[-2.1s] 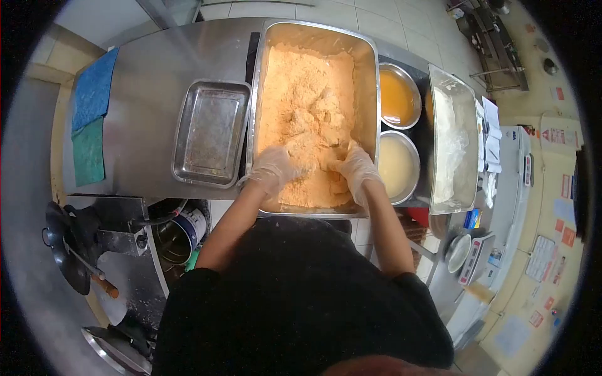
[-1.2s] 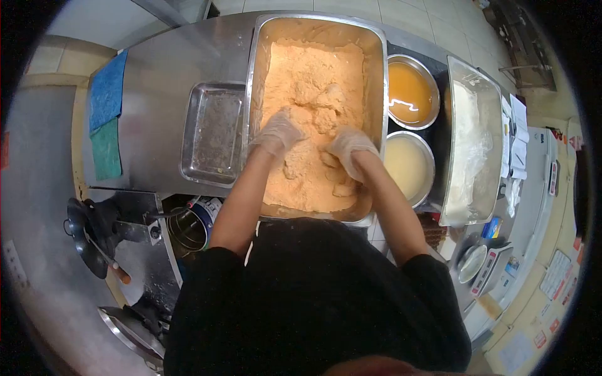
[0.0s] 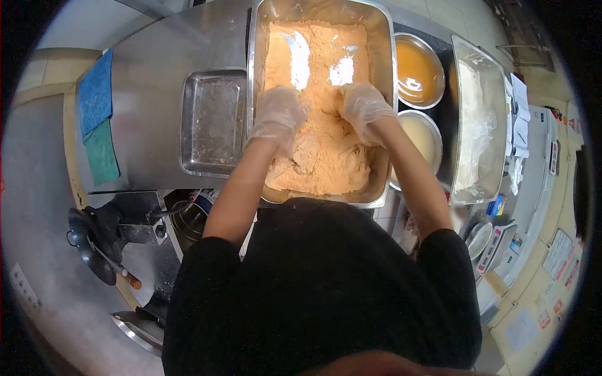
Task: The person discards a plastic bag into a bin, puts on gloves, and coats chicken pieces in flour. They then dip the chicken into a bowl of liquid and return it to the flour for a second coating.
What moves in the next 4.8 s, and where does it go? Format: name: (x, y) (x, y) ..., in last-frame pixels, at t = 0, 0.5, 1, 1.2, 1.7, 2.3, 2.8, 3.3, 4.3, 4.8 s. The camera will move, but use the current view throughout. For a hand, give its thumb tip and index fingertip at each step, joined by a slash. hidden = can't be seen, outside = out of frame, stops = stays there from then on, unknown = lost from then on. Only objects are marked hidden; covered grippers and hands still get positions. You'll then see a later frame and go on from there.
flour-coated chicken piece: hidden hidden hidden (297, 90) (299, 86) (288, 27) stops
flour-coated chicken piece: (333, 94) (332, 105) (349, 105) (353, 97) (360, 89) (336, 47) (317, 46) stops
left hand: (306, 106)/(293, 104) (298, 131)/(290, 128) (300, 137)/(294, 123) (308, 102)/(300, 99) (302, 98)/(294, 95) (302, 52)/(296, 44) (308, 129)/(294, 113) (309, 127)/(300, 117) (300, 141)/(301, 128) (306, 129)/(303, 119)
right hand: (347, 108)/(346, 101) (330, 104)/(332, 92) (351, 105)/(356, 102) (351, 102)/(360, 100) (353, 98)/(361, 98) (331, 63)/(339, 59) (350, 150)/(349, 129) (349, 156)/(348, 154) (339, 183)/(343, 184) (339, 174)/(354, 153)

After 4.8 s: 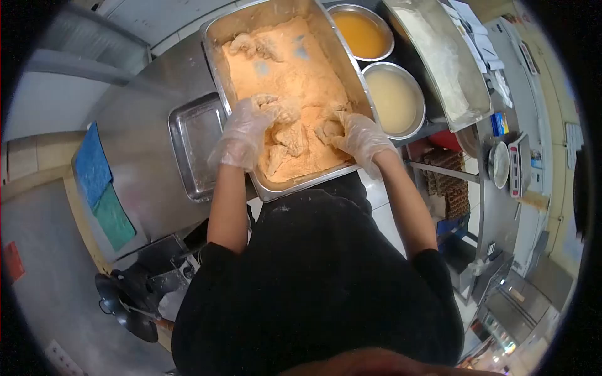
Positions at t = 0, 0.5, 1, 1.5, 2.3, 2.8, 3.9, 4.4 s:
flour-coated chicken piece: (281, 111) (293, 111) (288, 82) (255, 51) stops
flour-coated chicken piece: (328, 131) (327, 132) (335, 118) (296, 48) stops
flour-coated chicken piece: hidden hidden hidden (291, 119) (280, 97) (281, 101) (282, 116) (270, 32)
flour-coated chicken piece: hidden hidden hidden (328, 106) (323, 93) (321, 102) (321, 121) (290, 38)
left hand: (279, 107)/(276, 103) (288, 112)/(285, 102) (283, 84)/(284, 83) (285, 112)/(292, 89) (272, 107)/(272, 102) (266, 98)/(269, 81) (289, 119)/(282, 104) (279, 84)/(265, 67)
right hand: (330, 139)/(335, 116) (331, 132)/(332, 120) (334, 119)/(338, 110) (332, 111)/(329, 103) (314, 98)/(315, 92) (318, 98)/(317, 88) (319, 125)/(320, 116) (325, 103)/(321, 82)

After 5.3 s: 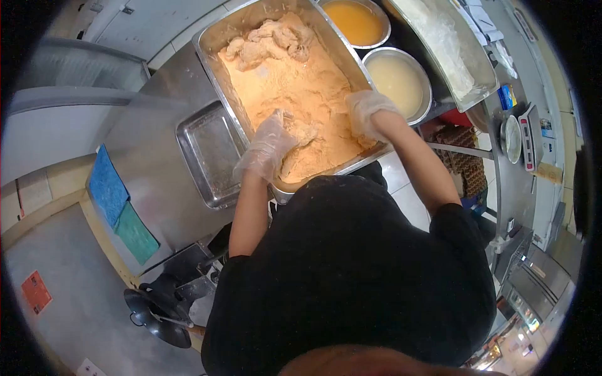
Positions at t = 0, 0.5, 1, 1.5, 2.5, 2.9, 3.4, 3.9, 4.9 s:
flour-coated chicken piece: (299, 132) (294, 115) (283, 107) (262, 39) (262, 39) (262, 39) (262, 39) hidden hidden
flour-coated chicken piece: (288, 159) (288, 159) (288, 159) (288, 159) (294, 134) (297, 123) (280, 107) (252, 42) (249, 50)
flour-coated chicken piece: hidden hidden hidden hidden (329, 114) (343, 119) (337, 97) (303, 49) (290, 55)
left hand: (307, 134)/(290, 117) (300, 123)/(295, 115) (283, 97)/(278, 86) (295, 127)/(282, 109) (311, 128)/(293, 109) (298, 126)/(292, 119) (286, 113)/(283, 102) (264, 72)/(253, 58) (306, 144)/(296, 130)
right hand: (359, 119)/(359, 113) (341, 113)/(343, 109) (331, 94)/(333, 94) (341, 111)/(336, 93) (330, 126)/(334, 113) (344, 121)/(349, 117) (339, 106)/(340, 101) (316, 61)/(313, 50) (330, 118)/(333, 115)

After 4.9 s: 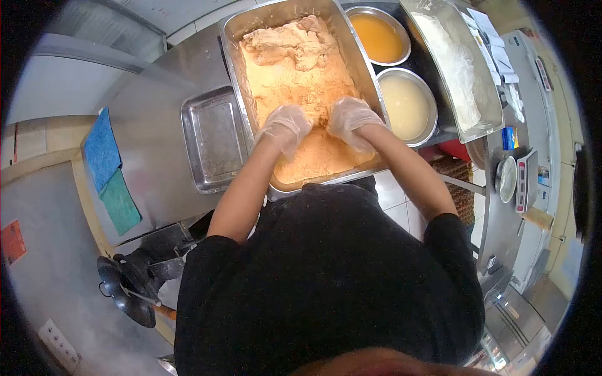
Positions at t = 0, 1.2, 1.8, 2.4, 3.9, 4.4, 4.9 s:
left hand: (307, 145)/(300, 129) (302, 157)/(296, 127) (321, 139)/(315, 130) (308, 126)/(299, 118) (311, 78)/(312, 74) (316, 64)/(327, 76) (260, 54)/(282, 64)
right hand: (335, 125)/(338, 123) (333, 146)/(331, 120) (326, 123)/(320, 111) (335, 103)/(333, 97) (313, 80)/(305, 77) (312, 72)/(303, 73) (330, 55)/(330, 62)

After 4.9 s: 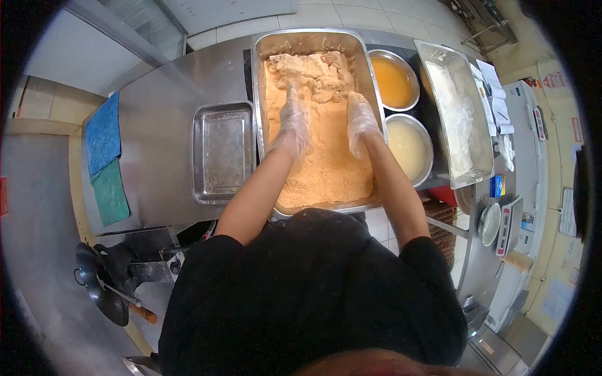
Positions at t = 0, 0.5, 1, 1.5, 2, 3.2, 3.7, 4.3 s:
left hand: (290, 80)/(304, 94) (284, 81)/(301, 91) (276, 69)/(295, 73) (285, 66)/(277, 69) (303, 63)/(287, 62) (303, 76)/(293, 68) (307, 64)/(308, 57) (341, 129)/(338, 102)
right hand: (348, 93)/(345, 99) (321, 116)/(319, 108) (314, 133)/(319, 137) (336, 143)/(340, 124) (335, 148)/(338, 132) (354, 135)/(358, 132) (351, 139)/(362, 129) (342, 147)/(345, 141)

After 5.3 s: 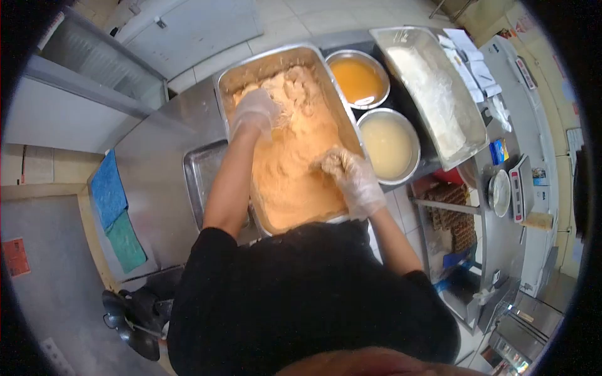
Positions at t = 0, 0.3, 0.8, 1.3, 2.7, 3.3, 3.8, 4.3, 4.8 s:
flour-coated chicken piece: hidden hidden hidden hidden (350, 59) (350, 82) (348, 75) (350, 82) (349, 70)
flour-coated chicken piece: hidden hidden hidden hidden (309, 152) (379, 146) stops
left hand: (275, 109)/(269, 104) (276, 117)/(271, 115) (312, 107)/(312, 105) (308, 99)/(306, 93) (271, 109)/(267, 107) (278, 123)/(274, 122) (280, 126)/(274, 125) (286, 124)/(278, 124) (303, 96)/(294, 95)
right hand: (327, 167)/(327, 164) (326, 163)/(330, 161) (338, 162)/(340, 159) (345, 155)/(348, 153) (359, 45)/(363, 48) (345, 67)/(346, 69) (354, 65)/(352, 65) (350, 69)/(347, 70) (356, 59)/(358, 57)

